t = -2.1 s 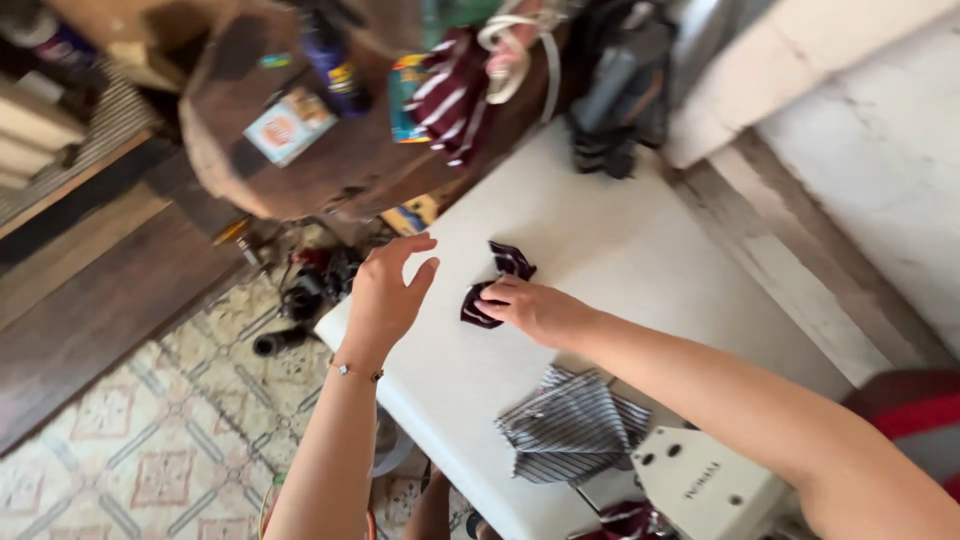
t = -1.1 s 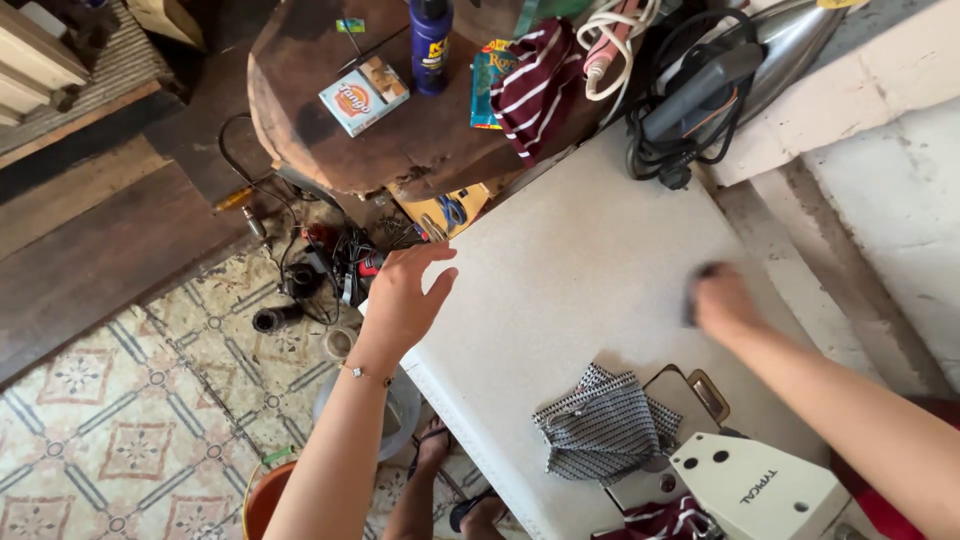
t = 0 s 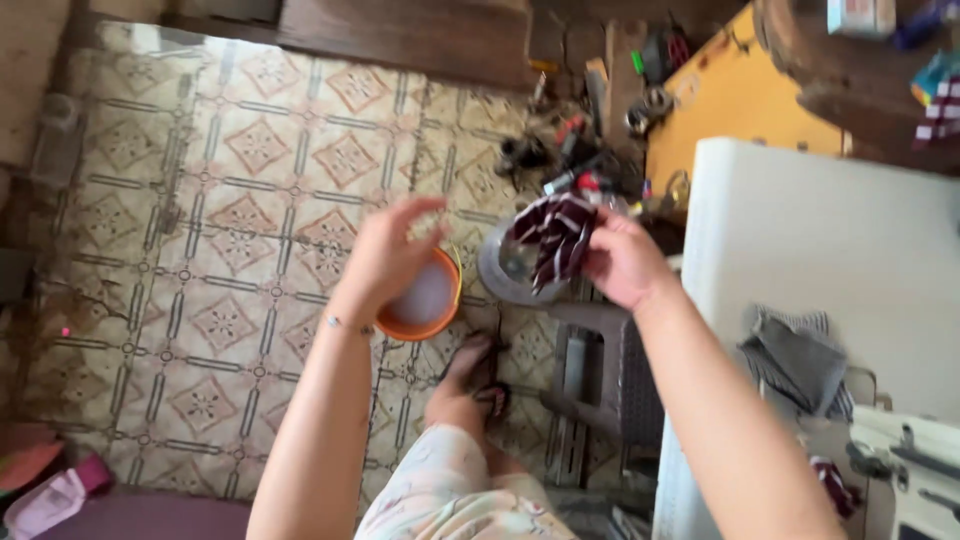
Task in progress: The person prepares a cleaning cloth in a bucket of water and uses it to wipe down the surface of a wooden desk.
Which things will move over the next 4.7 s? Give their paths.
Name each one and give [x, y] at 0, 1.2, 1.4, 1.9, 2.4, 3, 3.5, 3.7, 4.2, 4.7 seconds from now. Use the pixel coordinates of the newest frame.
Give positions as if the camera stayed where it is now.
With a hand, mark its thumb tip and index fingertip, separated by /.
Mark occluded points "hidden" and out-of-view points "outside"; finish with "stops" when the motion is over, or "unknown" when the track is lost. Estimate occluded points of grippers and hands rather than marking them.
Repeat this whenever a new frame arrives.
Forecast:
maroon striped cloth: [555, 235] [344, 294] [350, 311] [324, 272] [99, 249] [397, 307] [450, 338] [430, 315] [456, 301] [448, 301]
left hand: [451, 228]/[445, 203] [312, 267]/[308, 252] [329, 275]/[319, 264] [294, 278]/[284, 262] [88, 273]/[80, 262] [359, 297]/[369, 293] [417, 281]/[421, 280] [423, 271]/[427, 269] [425, 281]/[426, 282] [418, 287]/[418, 285]
right hand: [590, 240]/[574, 204] [381, 308]/[383, 305] [386, 330]/[390, 320] [339, 265]/[349, 269] [122, 231]/[117, 232] [412, 317]/[430, 299] [461, 343]/[469, 327] [444, 318]/[440, 308] [465, 300]/[460, 295] [459, 298]/[455, 292]

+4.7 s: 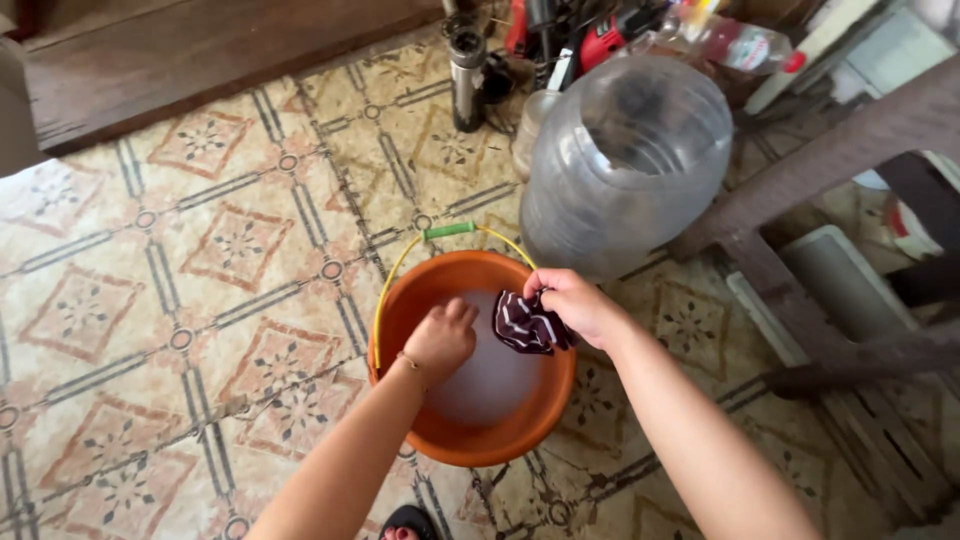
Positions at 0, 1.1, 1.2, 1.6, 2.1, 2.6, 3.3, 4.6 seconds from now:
maroon striped cloth: [528, 322] [595, 306] [575, 311] [545, 328] [503, 353] [507, 288] outside outside
clear square plastic container: hidden [476, 307] [475, 306] [491, 297] [464, 314] [458, 347] [537, 337] hidden
left hand: [457, 341]/[454, 339] [451, 272]/[422, 276] [443, 276]/[420, 275] [457, 259]/[453, 248] [428, 272]/[440, 262] [426, 312]/[434, 301] [636, 274]/[631, 267] outside/[942, 243]
right hand: [545, 303]/[530, 298] [580, 293]/[570, 270] [563, 299]/[556, 278] [552, 285]/[533, 290] [503, 304]/[487, 311] [483, 283]/[492, 308] outside outside

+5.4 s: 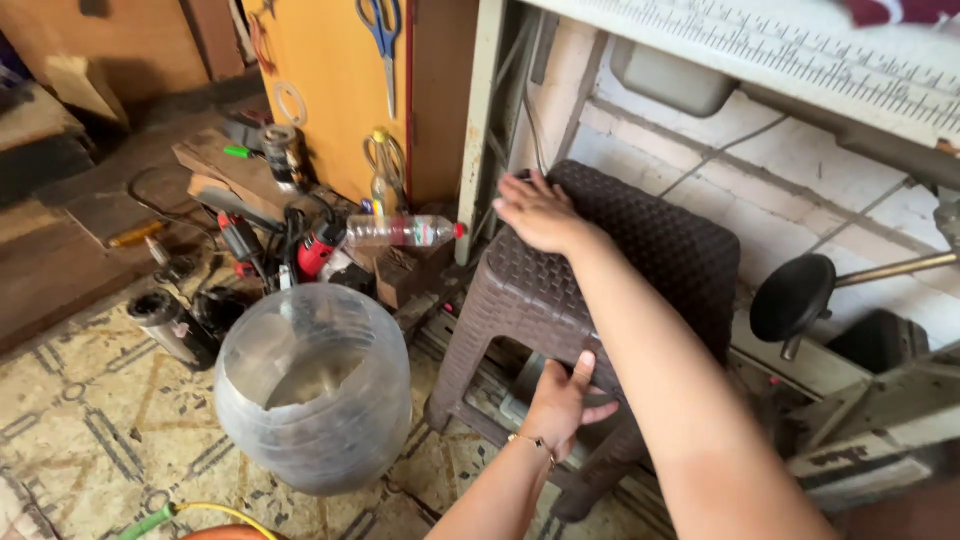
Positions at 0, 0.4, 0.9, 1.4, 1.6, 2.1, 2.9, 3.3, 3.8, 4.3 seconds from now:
maroon striped cloth: [528, 183] [523, 196] [516, 214] [524, 243] [596, 291] [587, 338] [556, 293] [692, 362] [629, 402] hidden
left hand: [588, 350]/[582, 368] [587, 351]/[584, 368] [588, 341]/[585, 360] [517, 328]/[526, 328] [511, 323]/[520, 332] [513, 324]/[520, 328] [508, 326]/[514, 307] [499, 317]/[505, 326] [495, 314]/[499, 325] [488, 316]/[496, 324]
right hand: [506, 201]/[516, 178] [697, 212]/[738, 235] [524, 239]/[514, 194] [485, 282]/[465, 231] [538, 307]/[538, 265] [535, 350]/[517, 305] [504, 359]/[479, 307] [640, 388]/[709, 344] [618, 411]/[659, 370] [724, 270]/[714, 245]

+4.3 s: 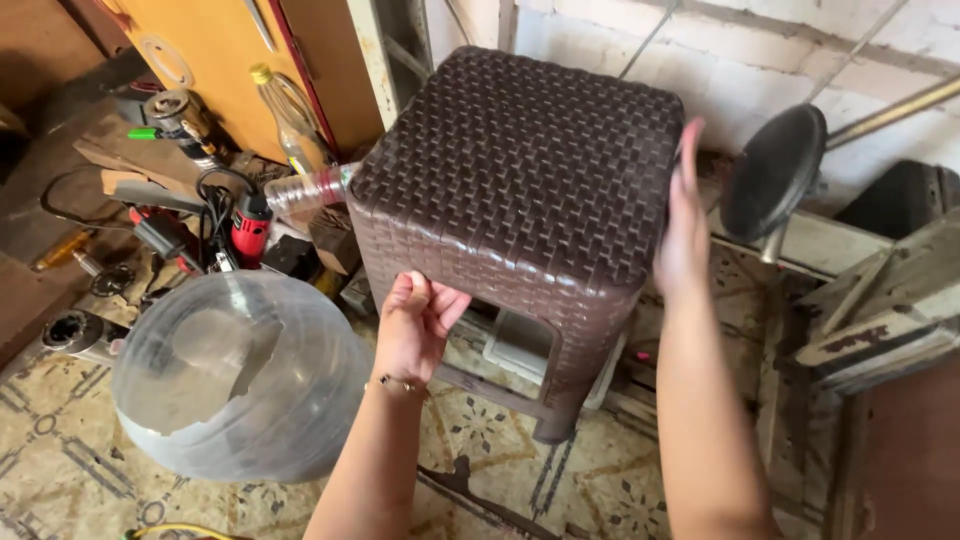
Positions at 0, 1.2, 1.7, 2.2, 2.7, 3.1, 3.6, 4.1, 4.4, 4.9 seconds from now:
maroon striped cloth: hidden hidden [482, 226] [365, 253] [379, 327] [379, 202] [444, 308] [485, 376] [398, 315] [522, 385]
left hand: [419, 277]/[427, 285] [424, 274]/[436, 284] [445, 269]/[455, 273] [464, 272]/[470, 270] [392, 400]/[390, 386] [393, 424]/[396, 402] [390, 445]/[400, 430] [407, 455]/[417, 444] [403, 462]/[412, 451] [438, 475]/[451, 467]
right hand: [687, 162]/[674, 132] [673, 206]/[683, 162] [442, 300]/[363, 256] [375, 272]/[332, 223] [389, 341]/[365, 311] [381, 245]/[337, 196] [363, 302]/[344, 268] [498, 409]/[470, 378] [415, 354]/[388, 328] [557, 413]/[521, 384]

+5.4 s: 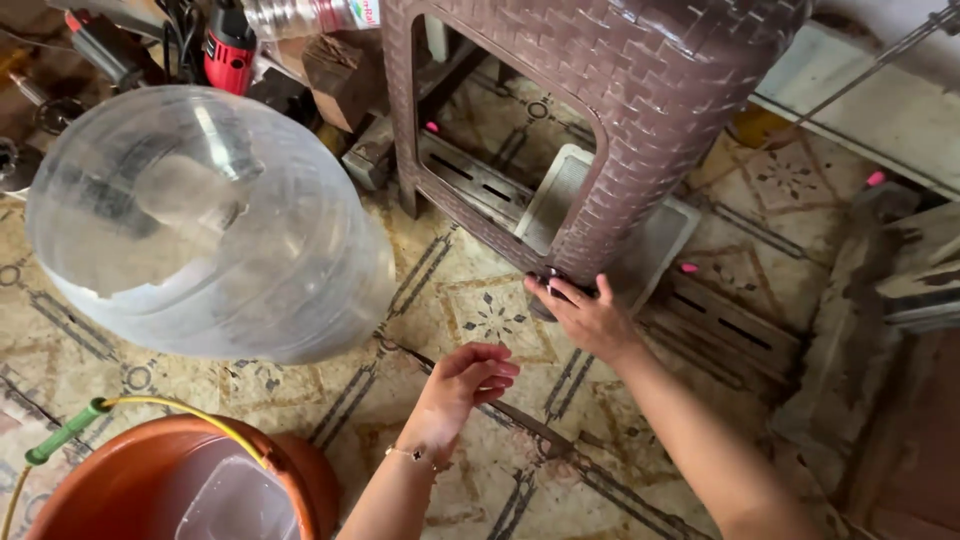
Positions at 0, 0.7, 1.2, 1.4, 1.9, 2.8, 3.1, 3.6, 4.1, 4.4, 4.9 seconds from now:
maroon striped cloth: [555, 280] [628, 256] [555, 328] [550, 295] [457, 346] outside outside outside outside outside hidden
left hand: [491, 358]/[505, 355] [530, 355]/[544, 352] [512, 359]/[526, 353] [497, 361]/[512, 355] [432, 364]/[450, 356] outside outside outside outside outside unknown
right hand: [561, 288]/[532, 274] [624, 269]/[647, 242] [559, 327]/[558, 317] [542, 315]/[537, 307] [474, 265]/[473, 259] [110, 533]/[65, 530] outside [221, 532]/[220, 515] [136, 523]/[143, 511] outside/[100, 534] unknown

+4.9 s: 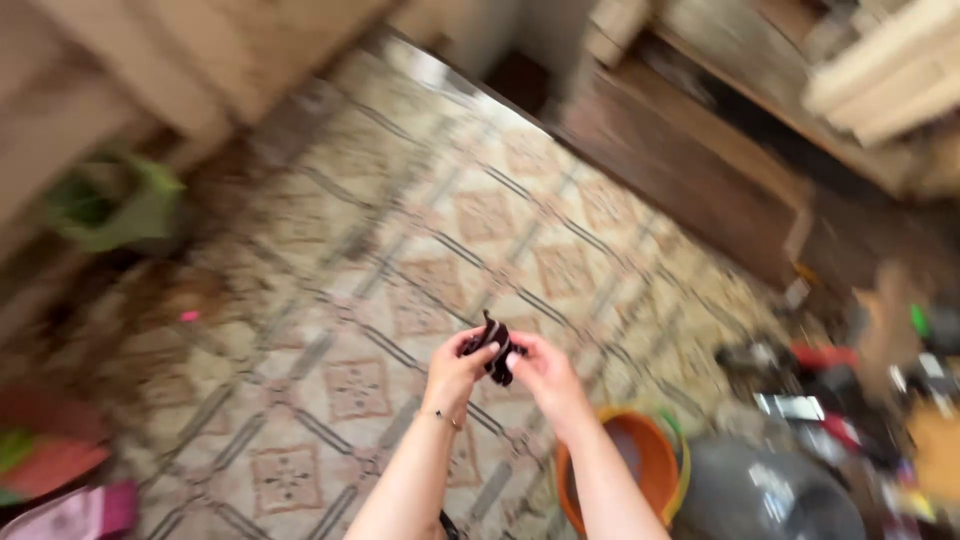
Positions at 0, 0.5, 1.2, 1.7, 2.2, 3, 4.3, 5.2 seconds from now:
maroon striped cloth: [494, 349] [241, 330] outside hidden hidden hidden hidden hidden
left hand: [492, 345]/[485, 330] [202, 330]/[217, 327] outside outside unknown
right hand: [511, 357]/[508, 335] [213, 337]/[216, 315] [46, 150]/[46, 152] outside unknown

